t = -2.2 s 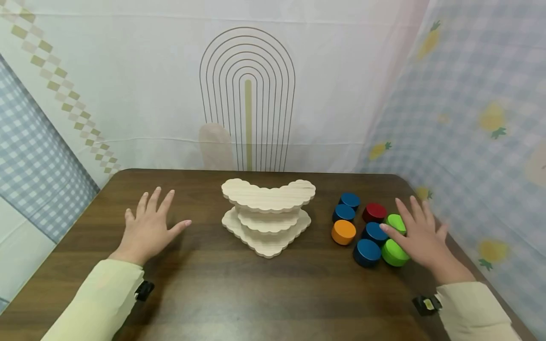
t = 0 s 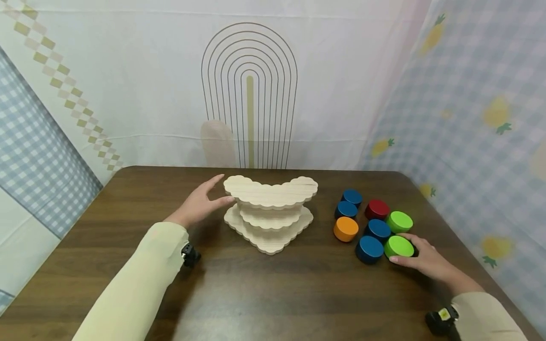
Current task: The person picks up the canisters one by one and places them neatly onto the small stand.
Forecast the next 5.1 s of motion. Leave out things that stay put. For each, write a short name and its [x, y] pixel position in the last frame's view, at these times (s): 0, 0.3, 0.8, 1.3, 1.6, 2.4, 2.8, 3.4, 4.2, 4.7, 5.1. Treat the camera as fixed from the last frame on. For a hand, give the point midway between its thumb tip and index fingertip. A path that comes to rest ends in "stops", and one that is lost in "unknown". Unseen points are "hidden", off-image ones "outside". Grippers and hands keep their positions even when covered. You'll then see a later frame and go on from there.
lime green canister: [398, 249] [399, 249] [398, 248] [401, 242] [401, 237] [371, 216] [348, 203] [315, 188] [276, 177] [258, 173] [246, 174]
right hand: [398, 246] [398, 246] [397, 246] [398, 240] [399, 235] [366, 214] [343, 202] [311, 189] [273, 179] [255, 175] [243, 177]

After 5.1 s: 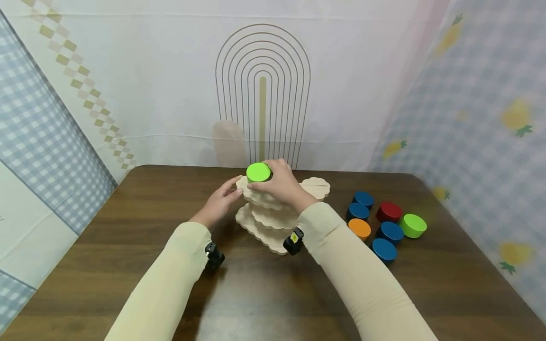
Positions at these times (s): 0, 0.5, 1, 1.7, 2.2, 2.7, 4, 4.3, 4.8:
right hand: [256, 177] [251, 177] [249, 177] [267, 180] [294, 195] [326, 205] [384, 231] [387, 238] [385, 244]

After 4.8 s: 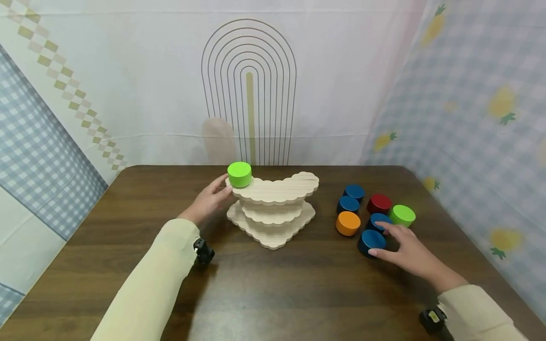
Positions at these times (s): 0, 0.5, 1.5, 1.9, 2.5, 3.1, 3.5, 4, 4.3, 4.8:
dark blue canister: [372, 243] [372, 243] [370, 243] [367, 240] [349, 219] [334, 202] [319, 191] [296, 180] [280, 180] [270, 181]
right hand: [374, 236] [371, 239] [369, 241] [363, 238] [345, 217] [329, 200] [316, 190] [293, 181] [279, 182] [269, 182]

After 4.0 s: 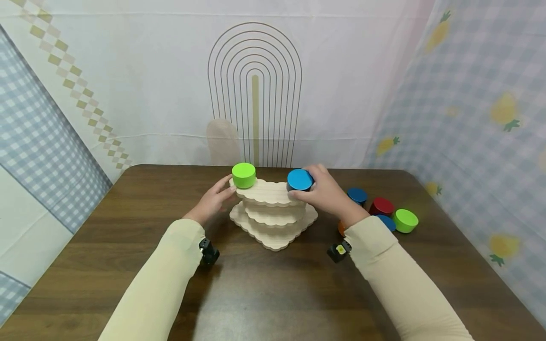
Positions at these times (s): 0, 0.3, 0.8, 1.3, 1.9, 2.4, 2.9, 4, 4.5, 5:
dark blue canister: [299, 182] [284, 181] [274, 182] [268, 182] stops
right hand: [296, 183] [282, 183] [272, 183] [267, 183] [265, 182] [273, 182] [310, 187] [380, 196] [400, 201] [405, 207]

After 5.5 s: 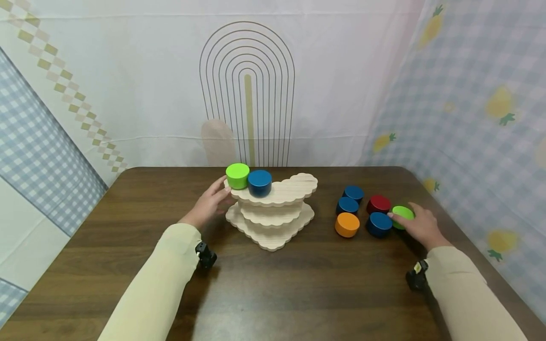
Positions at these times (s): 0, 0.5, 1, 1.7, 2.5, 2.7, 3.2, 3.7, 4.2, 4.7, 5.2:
lime green canister: [402, 217] [402, 217] [402, 216] [401, 204] [377, 191] [367, 188] [342, 182] [319, 180] [301, 180] [290, 182] [287, 183]
right hand: [402, 208] [401, 213] [400, 215] [396, 204] [373, 191] [363, 188] [336, 183] [314, 182] [297, 182] [286, 184] [284, 186]

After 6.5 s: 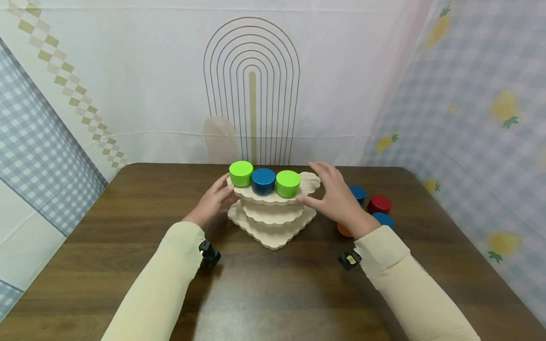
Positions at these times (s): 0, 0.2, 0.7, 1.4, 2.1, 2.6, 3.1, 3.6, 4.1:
right hand: [305, 181] [315, 185] [346, 193] [375, 203] [383, 215] [383, 218] stops

